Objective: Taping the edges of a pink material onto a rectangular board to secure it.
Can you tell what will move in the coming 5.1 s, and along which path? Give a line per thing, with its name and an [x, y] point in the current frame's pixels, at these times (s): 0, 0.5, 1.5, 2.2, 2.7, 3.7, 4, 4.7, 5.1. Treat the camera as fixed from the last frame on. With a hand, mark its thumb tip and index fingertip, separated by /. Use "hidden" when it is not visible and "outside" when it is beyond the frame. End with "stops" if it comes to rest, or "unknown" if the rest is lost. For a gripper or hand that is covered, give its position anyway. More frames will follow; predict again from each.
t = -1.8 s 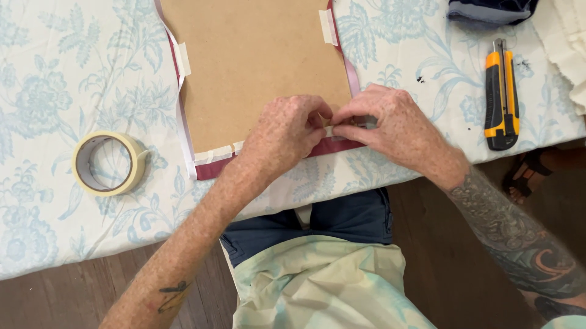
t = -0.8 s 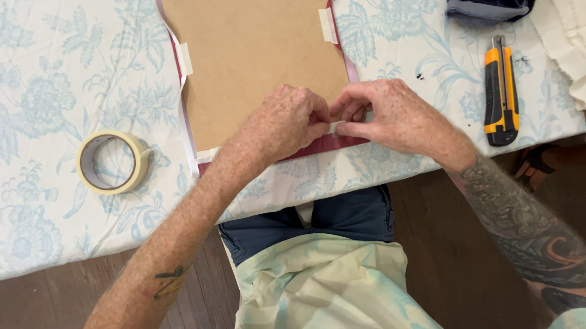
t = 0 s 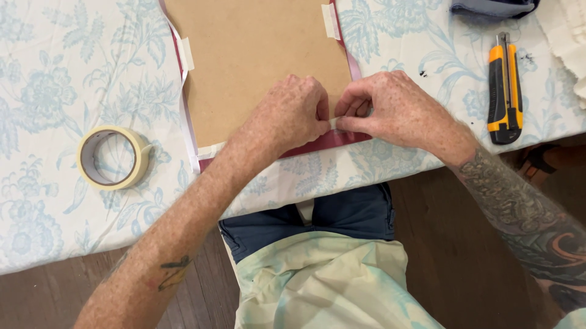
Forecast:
roll of masking tape: [112, 157] [112, 157] [112, 157] [112, 157] [112, 157] [112, 157] [104, 159] [112, 180] [115, 185]
left hand: [321, 124]/[323, 127] [317, 127]/[321, 119] [316, 135]/[310, 113] [336, 176]/[325, 125] [339, 173]/[326, 126] [148, 190]/[108, 160] [129, 189]/[106, 161] [145, 183]/[151, 162] [145, 178]/[148, 172]
right hand: [334, 126]/[338, 124] [334, 129]/[335, 126] [341, 129]/[349, 107] [365, 139]/[340, 116] [366, 143]/[344, 110] [242, 148]/[229, 114] [136, 168]/[99, 133] [157, 175]/[136, 158] [149, 180]/[143, 172]

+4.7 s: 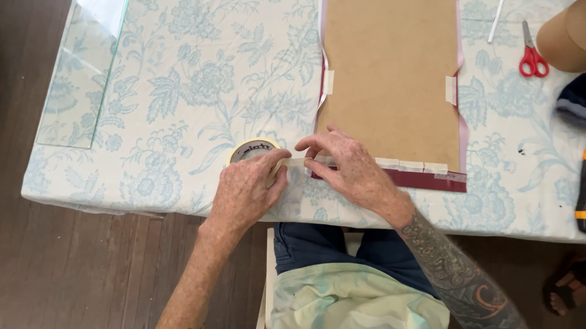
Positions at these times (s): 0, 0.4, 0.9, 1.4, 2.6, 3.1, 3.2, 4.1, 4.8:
roll of masking tape: [255, 159] [268, 163] [259, 161] [255, 141] [263, 145] stops
piece of masking tape: [295, 162] [298, 160] [296, 162] [466, 213] [457, 167] stops
left hand: [282, 169]/[292, 154] [293, 165]/[295, 160] [271, 151]/[272, 156] [280, 147]/[272, 117] [459, 161]/[464, 153] [454, 165]/[461, 152] [453, 166]/[460, 152] [452, 165]/[455, 168] [453, 166]/[446, 166]
right hand: [304, 164]/[296, 147] [298, 166]/[299, 159] [305, 175]/[309, 166] [468, 218]/[471, 202] [471, 167]/[481, 151] [467, 170]/[479, 150] [465, 172]/[477, 151] [478, 170]/[471, 162] [470, 170]/[467, 164]

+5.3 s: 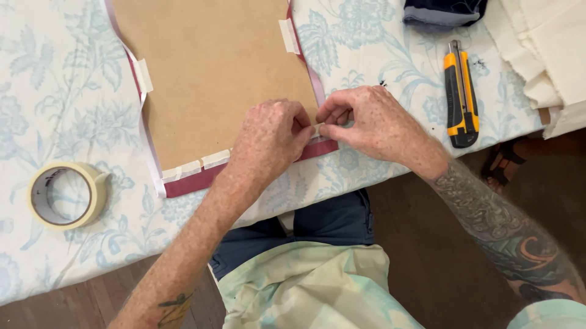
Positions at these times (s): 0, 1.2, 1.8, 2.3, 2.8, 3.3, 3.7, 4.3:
left hand: [310, 132]/[305, 129] [307, 129]/[304, 122] [322, 162]/[321, 137] [327, 167]/[320, 138] [326, 166]/[316, 137] [324, 164]/[317, 137] [317, 163]/[312, 138] [324, 164]/[309, 137]
right hand: [319, 134]/[318, 125] [320, 137]/[325, 122] [342, 130]/[335, 129] [340, 123]/[333, 120] [335, 120]/[328, 123] [337, 120]/[322, 125] [336, 128]/[325, 126] [337, 130]/[329, 126]

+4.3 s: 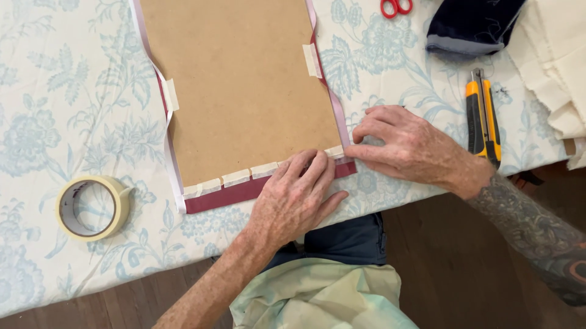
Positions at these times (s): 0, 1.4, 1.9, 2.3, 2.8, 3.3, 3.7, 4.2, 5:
brown board wrapped in pink material: [244, 86] [255, 81] [252, 75] outside [227, 31] [240, 99] [232, 100] stops
roll of masking tape: [92, 207] [92, 207] [92, 207] [92, 207] [92, 207] [92, 207] [92, 207] [92, 207] [108, 241]
left hand: [344, 189]/[330, 161] [295, 236]/[285, 207] [293, 236]/[281, 206] [197, 221]/[176, 186] outside outside outside [114, 248]/[76, 220] [138, 259]/[138, 219]
right hand: [357, 154]/[350, 150] outside outside unknown

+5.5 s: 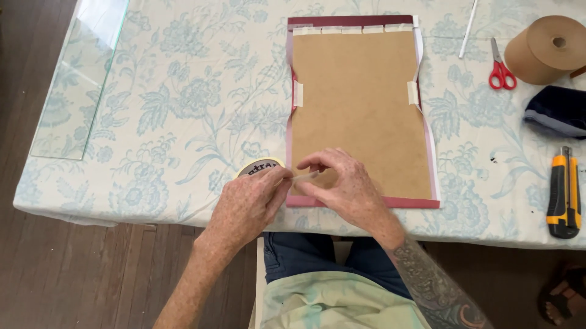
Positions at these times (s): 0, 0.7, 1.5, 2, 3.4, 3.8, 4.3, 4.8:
roll of masking tape: [261, 176] [262, 181] [236, 157] stops
piece of masking tape: [302, 176] [293, 180] [423, 230] [404, 195] [390, 193] stops
left hand: [289, 184]/[292, 180] [284, 184]/[286, 184] [268, 166]/[264, 141] [406, 206]/[401, 188] [388, 190]/[385, 175] [386, 191]/[385, 176] [384, 198]/[388, 178] [383, 201]/[384, 190]
right hand: [296, 186]/[300, 167] [289, 183]/[289, 176] [413, 232]/[421, 191] [415, 197]/[410, 192] [400, 193]/[400, 181] [398, 194]/[399, 180] [395, 195]/[397, 182] [398, 197]/[395, 191]

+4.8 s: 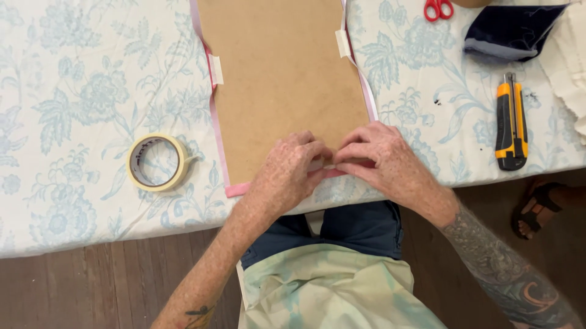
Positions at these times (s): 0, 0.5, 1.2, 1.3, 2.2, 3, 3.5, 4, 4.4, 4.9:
left hand: [327, 173]/[326, 161] [329, 169]/[323, 165] [331, 168]/[322, 162] [331, 168]/[322, 161] [330, 170]/[319, 165] [323, 164]/[327, 164] [324, 165]/[325, 160] [323, 169]/[321, 157] [321, 173]/[318, 154] [321, 173]/[317, 150]

